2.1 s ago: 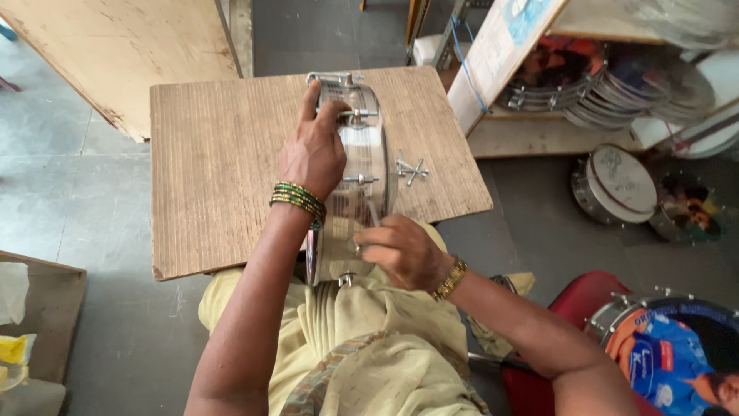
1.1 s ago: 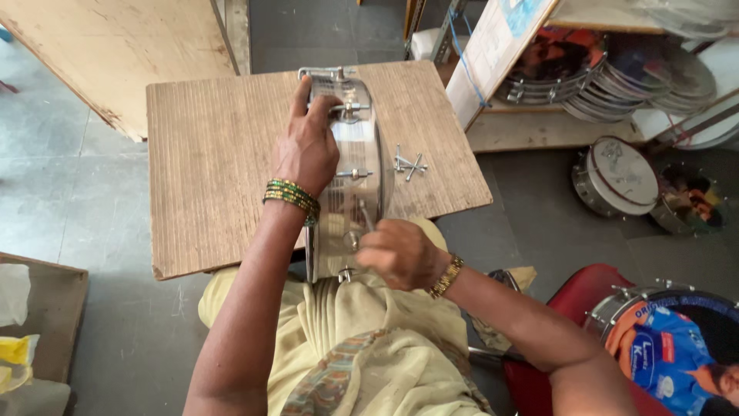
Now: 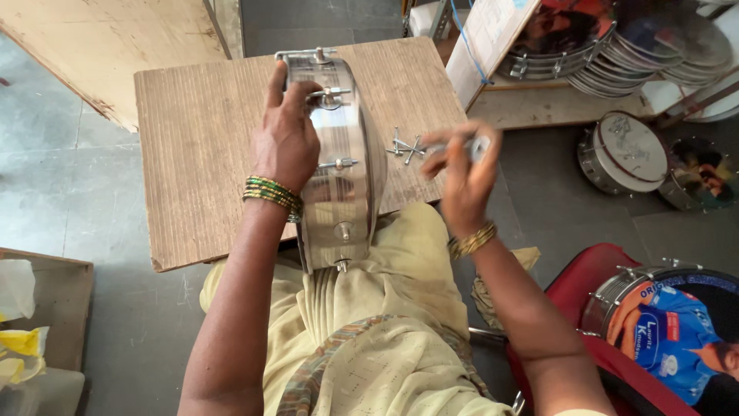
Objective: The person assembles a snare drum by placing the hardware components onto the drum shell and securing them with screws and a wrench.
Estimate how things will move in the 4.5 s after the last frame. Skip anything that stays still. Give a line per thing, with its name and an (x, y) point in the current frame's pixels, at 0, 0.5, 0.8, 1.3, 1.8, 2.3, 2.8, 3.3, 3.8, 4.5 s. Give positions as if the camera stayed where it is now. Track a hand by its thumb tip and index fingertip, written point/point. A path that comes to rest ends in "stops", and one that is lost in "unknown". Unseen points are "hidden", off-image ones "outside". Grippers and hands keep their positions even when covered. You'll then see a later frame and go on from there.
small steel wrench: (453, 147) (402, 170) hidden hidden hidden hidden hidden hidden hidden (419, 179)
small steel nut: (346, 163) (325, 164) (331, 164) (345, 166) (346, 160) (348, 165) (351, 165) (351, 164) stops
steel hook bolt: (327, 165) (307, 168) (313, 169) (325, 171) (324, 163) (330, 167) (329, 166) (330, 166) (329, 165) (327, 161)
left hand: (299, 114)/(315, 94) (275, 116)/(291, 89) (278, 121)/(291, 93) (294, 126)/(304, 93) (291, 118)/(300, 93) (300, 122)/(309, 94) (301, 121)/(310, 95) (302, 123)/(312, 95) (300, 121)/(309, 92) (298, 118)/(307, 92)
right hand: (455, 145)/(452, 144) (402, 177)/(398, 169) (386, 132)/(379, 117) (352, 179)/(343, 148) (363, 175)/(354, 149) (355, 172)/(349, 157) (363, 176)/(355, 149) (360, 174)/(352, 156) (363, 172)/(358, 146) (373, 187)/(353, 155)

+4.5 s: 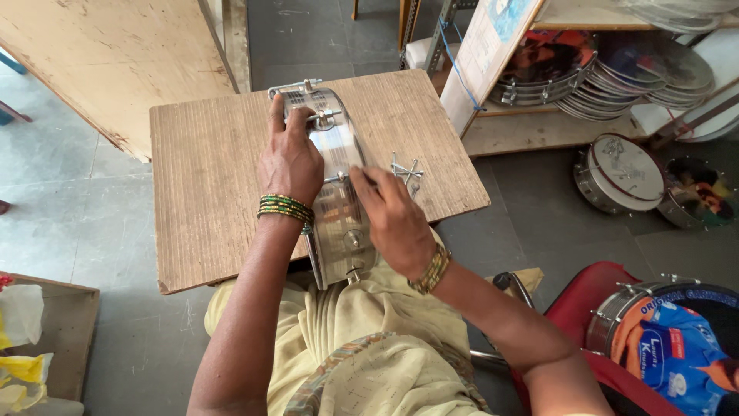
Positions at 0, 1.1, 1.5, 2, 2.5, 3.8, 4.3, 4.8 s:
small steel nut: (350, 174) (360, 174) (361, 178) stops
left hand: (302, 139)/(311, 116) (308, 137)/(317, 116) (311, 139)/(322, 117) stops
right hand: (372, 201)/(353, 171) (383, 196)/(367, 150) (386, 201)/(370, 159) (375, 187)/(366, 172) (374, 182)/(363, 168) (375, 183)/(361, 172) (376, 182)/(365, 164) (373, 187)/(367, 176)

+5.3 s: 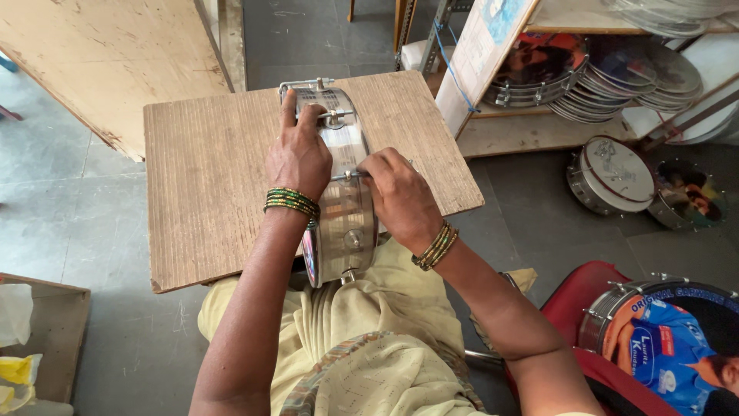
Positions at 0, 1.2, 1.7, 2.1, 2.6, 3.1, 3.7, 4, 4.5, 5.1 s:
chrome snare drum: (337, 186) (340, 185) (339, 186) (339, 185) (338, 182) (341, 180) (339, 179) (334, 178) (311, 174) (324, 164)
small steel nut: (360, 173) (363, 174) (364, 173) (363, 170) (365, 172) (366, 169) (364, 167) (391, 166) (417, 194) hidden
steel hook bolt: (337, 177) (340, 178) (339, 178) (339, 176) (338, 177) (338, 176) (337, 176) (326, 180) (293, 203) (306, 205)
left hand: (312, 134)/(322, 111) (314, 136)/(323, 112) (314, 135)/(323, 112) (312, 133)/(321, 110) (314, 132)/(324, 109) (314, 129)/(324, 106) (314, 127)/(324, 105) (300, 131)/(313, 108) (280, 141)/(282, 112) (294, 137)/(293, 109)
right hand: (371, 179)/(363, 168) (369, 179)/(362, 166) (370, 177)/(363, 164) (371, 174)/(365, 166) (369, 175)/(364, 165) (372, 172)/(367, 164) (365, 174)/(361, 160) (389, 157)/(393, 146) (414, 199)/(417, 198) (395, 163)/(399, 158)

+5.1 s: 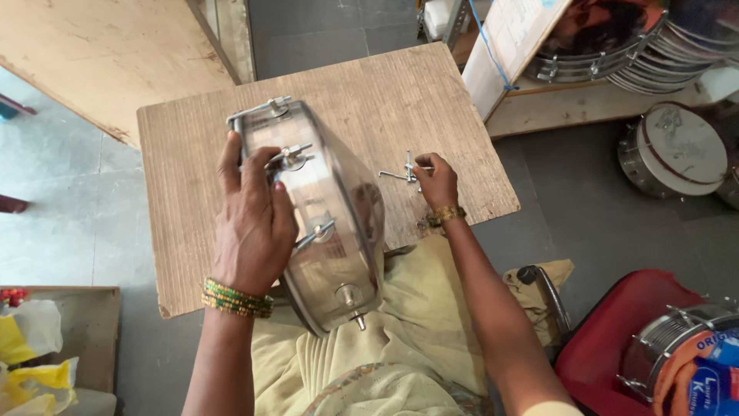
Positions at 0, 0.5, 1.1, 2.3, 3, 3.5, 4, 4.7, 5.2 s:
chrome snare drum: (316, 216) (323, 235) (322, 237) (303, 222) (299, 254) (302, 261) (304, 291) (295, 307) (281, 246)
small steel wrench: (423, 228) (423, 228) (423, 228) (430, 205) (425, 208) (425, 207) (406, 225) hidden hidden
steel hook bolt: (306, 240) (306, 266) (282, 365) (418, 179) stops
left hand: (277, 185)/(274, 149) (306, 189)/(301, 153) (289, 201)/(292, 167) (262, 214)/(257, 182) (268, 242)/(265, 209) (275, 245)/(268, 214) (278, 243)/(258, 207) (263, 255)/(235, 217) (245, 213)/(218, 176)
right hand: (414, 168)/(418, 160) (330, 265)/(317, 249) (285, 350)/(283, 347) (416, 218)/(437, 212) (414, 226)/(434, 229) (423, 224)/(432, 223) (407, 232)/(408, 242) (375, 266)/(356, 272) (367, 236)/(349, 245)

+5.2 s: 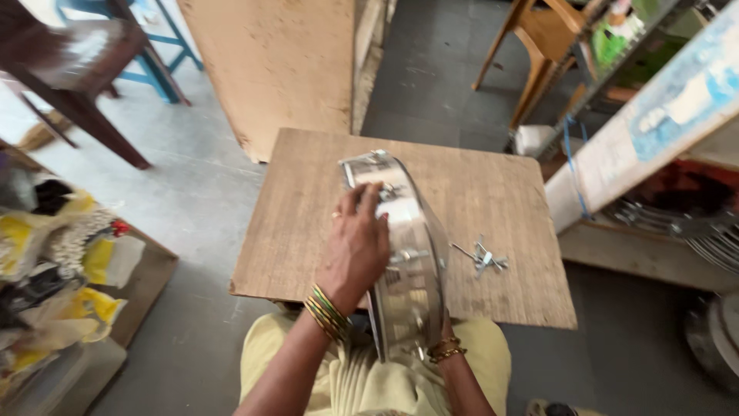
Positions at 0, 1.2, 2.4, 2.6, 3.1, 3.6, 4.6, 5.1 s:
chrome snare drum: (398, 254) (424, 258) (434, 257) stops
small steel wrench: hidden (495, 246) (470, 294) (494, 317) (492, 233) (493, 261) (477, 236) (453, 304)
left hand: (383, 219)/(377, 185) (431, 222)/(438, 186) (435, 214)/(457, 179) (429, 217)/(451, 179) (432, 228)/(456, 191) (435, 222)/(462, 193) (432, 225)/(459, 194) (434, 213)/(461, 188)
right hand: (429, 292)/(409, 294) (510, 219)/(512, 206) (465, 311)/(477, 324) (488, 320)/(499, 323) (497, 203)/(494, 195) (499, 250)/(501, 243) (486, 195)/(479, 202) (431, 340)/(425, 343)

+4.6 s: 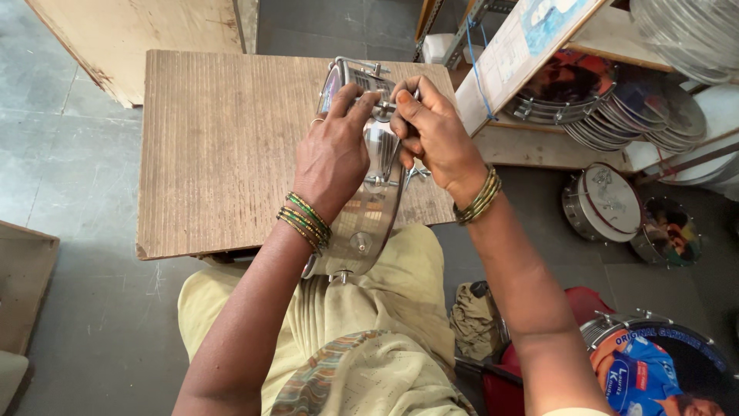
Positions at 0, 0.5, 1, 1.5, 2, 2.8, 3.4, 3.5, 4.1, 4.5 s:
small steel wrench: (400, 136) (387, 208) (413, 141) (386, 206) (419, 143) (415, 187) (426, 136) (411, 136) (387, 216) (413, 138)
right hand: (403, 90)/(397, 99) (372, 247)/(367, 250) (418, 98)/(413, 105) (375, 233)/(365, 234) (429, 102)/(422, 104) (412, 198)/(415, 185) (445, 93)/(437, 94) (423, 93)/(418, 97) (378, 252)/(379, 253) (422, 96)/(416, 97)

